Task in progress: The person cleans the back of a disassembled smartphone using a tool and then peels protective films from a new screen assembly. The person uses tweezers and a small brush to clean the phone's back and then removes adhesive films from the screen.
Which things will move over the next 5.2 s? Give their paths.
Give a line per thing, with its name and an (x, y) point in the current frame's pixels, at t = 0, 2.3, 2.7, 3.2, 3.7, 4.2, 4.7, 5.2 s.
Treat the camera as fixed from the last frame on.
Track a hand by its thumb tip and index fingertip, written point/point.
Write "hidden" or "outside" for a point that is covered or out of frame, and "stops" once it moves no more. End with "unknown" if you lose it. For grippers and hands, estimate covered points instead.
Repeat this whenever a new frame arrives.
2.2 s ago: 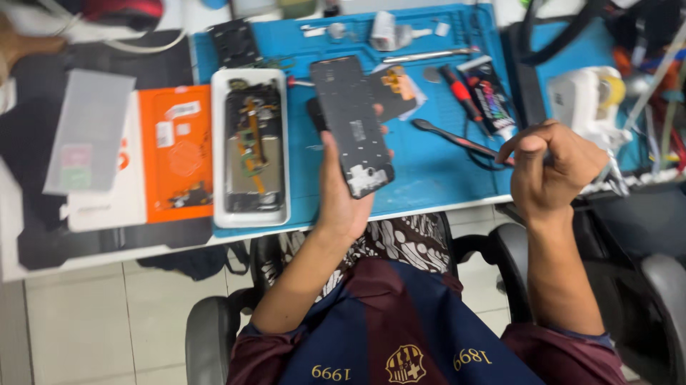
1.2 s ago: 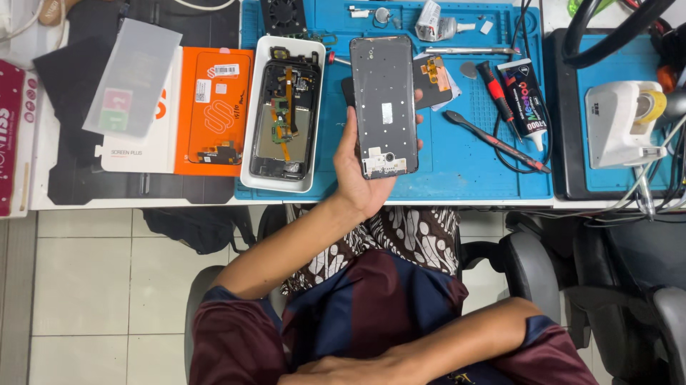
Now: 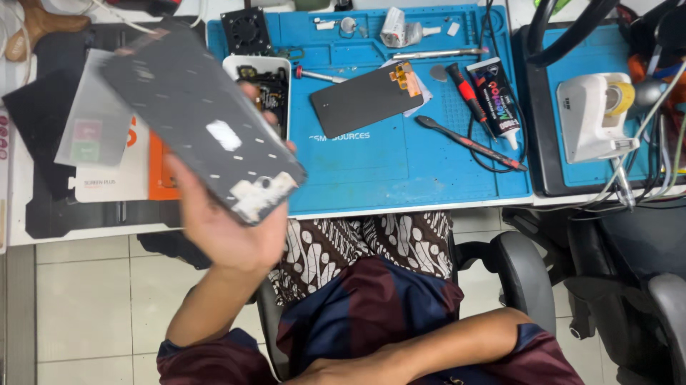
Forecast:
dark gray phone frame: (204, 120) (401, 174) (387, 175) (396, 180) (397, 166) stops
orange-backed screen assembly: (163, 169) hidden (608, 119) (602, 136) (623, 186) (615, 187) (485, 203) (464, 207)
left hand: (165, 157)/(207, 101) (419, 201)/(353, 131) (400, 204)/(347, 137) (388, 214)/(340, 154) (502, 232)/(517, 164) (489, 216)/(543, 166) (492, 178)/(512, 134) (483, 192)/(490, 150)

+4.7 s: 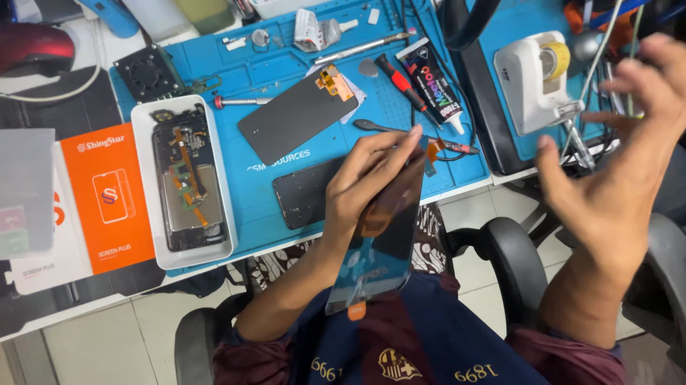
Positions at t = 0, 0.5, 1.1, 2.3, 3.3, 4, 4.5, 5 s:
orange-backed screen assembly: (381, 230) (365, 245) (328, 227) (312, 226) (306, 228) (289, 225) (279, 229) (286, 226)
left hand: (420, 172)/(421, 127) (406, 194)/(404, 148) (383, 195)/(393, 153) (381, 211)/(397, 208) (377, 214)/(390, 189) (358, 200)/(367, 186) (351, 201)/(354, 215) (359, 192)/(368, 192)
right hand: (551, 129)/(605, 92) (431, 184)/(446, 169) (407, 183)/(419, 159) (441, 172)/(432, 159) (437, 176)/(422, 161) (463, 149)/(491, 146) (492, 163)/(505, 175) (502, 167)/(529, 177)

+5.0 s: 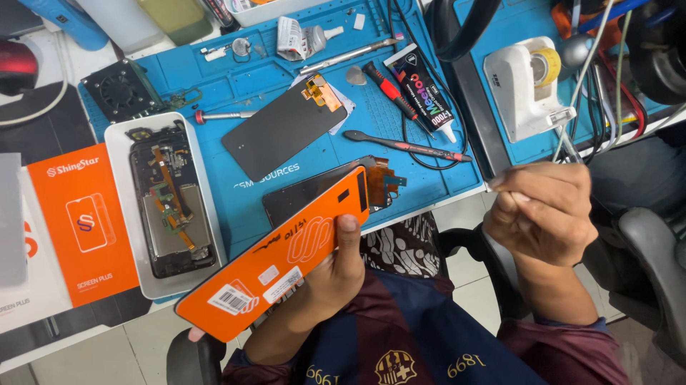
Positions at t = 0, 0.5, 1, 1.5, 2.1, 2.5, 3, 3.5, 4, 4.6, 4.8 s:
orange-backed screen assembly: (277, 255) (309, 268) (302, 262) (302, 262) (300, 258) (299, 261) (281, 237) (262, 234) (277, 244) (275, 227) (277, 229)
left hand: (351, 216)/(360, 212) (371, 215)/(373, 170) (375, 224)/(384, 188) (375, 226)/(388, 195) (373, 229)/(388, 214) (373, 231)/(385, 204) (349, 216)/(359, 218) (331, 202)/(341, 216) (331, 190)/(340, 166) (334, 183)/(346, 190) (336, 189)/(340, 188)
right hand: (495, 184)/(523, 195) (419, 193)/(406, 184) (415, 192)/(414, 183) (417, 196)/(417, 189) (418, 191)/(420, 185) (415, 193)/(415, 193) (402, 175)/(395, 170) (427, 149)/(454, 148) (426, 143)/(452, 142) (397, 160)/(409, 154) (384, 177)/(396, 172)

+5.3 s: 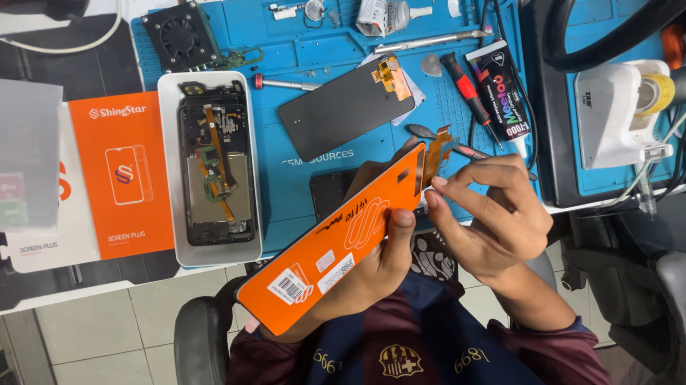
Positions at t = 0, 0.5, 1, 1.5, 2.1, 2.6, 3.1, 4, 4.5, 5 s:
orange-backed screen assembly: (333, 240) (336, 241) (342, 244) (344, 247) (347, 250) (356, 259) (359, 260) (357, 268) (361, 276) (366, 282)
left hand: (409, 208)/(409, 185) (418, 208)/(419, 179) (423, 211)/(423, 176) (426, 214)/(425, 168) (425, 221)/(421, 188) (432, 230)/(431, 170) (436, 229)/(432, 169) (435, 236)/(431, 175) (439, 242)/(433, 180) (441, 247)/(435, 183)
right hand: (426, 192)/(442, 181) (427, 190)/(443, 177) (429, 192)/(444, 178) (429, 192)/(444, 178) (430, 192)/(445, 178) (437, 195)/(451, 180) (437, 195)/(453, 180) (441, 199)/(455, 183) (443, 204)/(456, 188) (445, 203)/(456, 190)

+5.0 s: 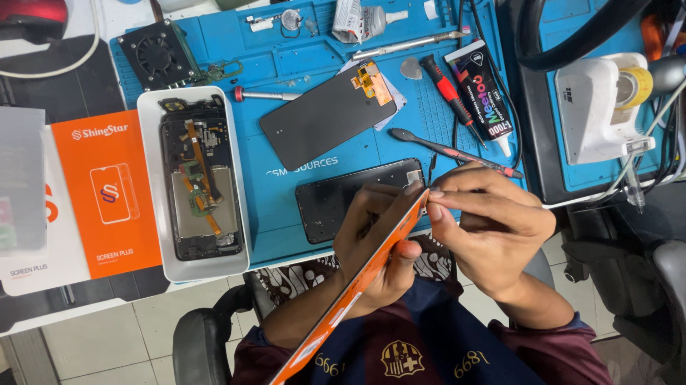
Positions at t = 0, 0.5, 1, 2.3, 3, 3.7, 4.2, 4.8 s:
orange-backed screen assembly: (352, 287) (358, 288) (358, 288) (358, 288) (358, 288) (352, 288) (320, 248) (312, 244)
left hand: (423, 250)/(415, 185) (420, 250)/(415, 189) (419, 249)/(412, 189) (418, 249)/(415, 194) (418, 249)/(414, 194) (417, 249)/(413, 191) (394, 223)/(401, 180) (417, 204)/(418, 190)
right hand: (430, 204)/(439, 190) (427, 204)/(434, 188) (425, 201)/(431, 185) (425, 199)/(432, 186) (425, 204)/(432, 189) (422, 205)/(436, 187) (444, 198)/(465, 179) (436, 203)/(462, 180)

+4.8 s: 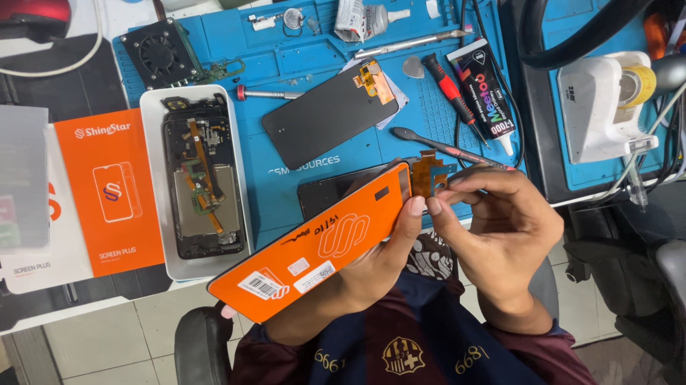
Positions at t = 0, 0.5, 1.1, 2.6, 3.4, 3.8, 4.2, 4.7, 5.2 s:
orange-backed screen assembly: (313, 243) (327, 265) (315, 258) (297, 250) (286, 245) (287, 251) (290, 259) stops
left hand: (419, 203)/(419, 189) (420, 203)/(412, 173) (410, 207)/(406, 174) (383, 214)/(395, 177) (391, 221)/(396, 191) (400, 217)/(401, 188) stops
right hand: (437, 202)/(463, 179) (436, 186)/(457, 174) (459, 182)/(492, 180) (434, 194)/(422, 182) (431, 203)/(425, 193) (434, 202)/(429, 193) (427, 204)/(425, 199) (430, 201)/(427, 198) (439, 198)/(428, 204)

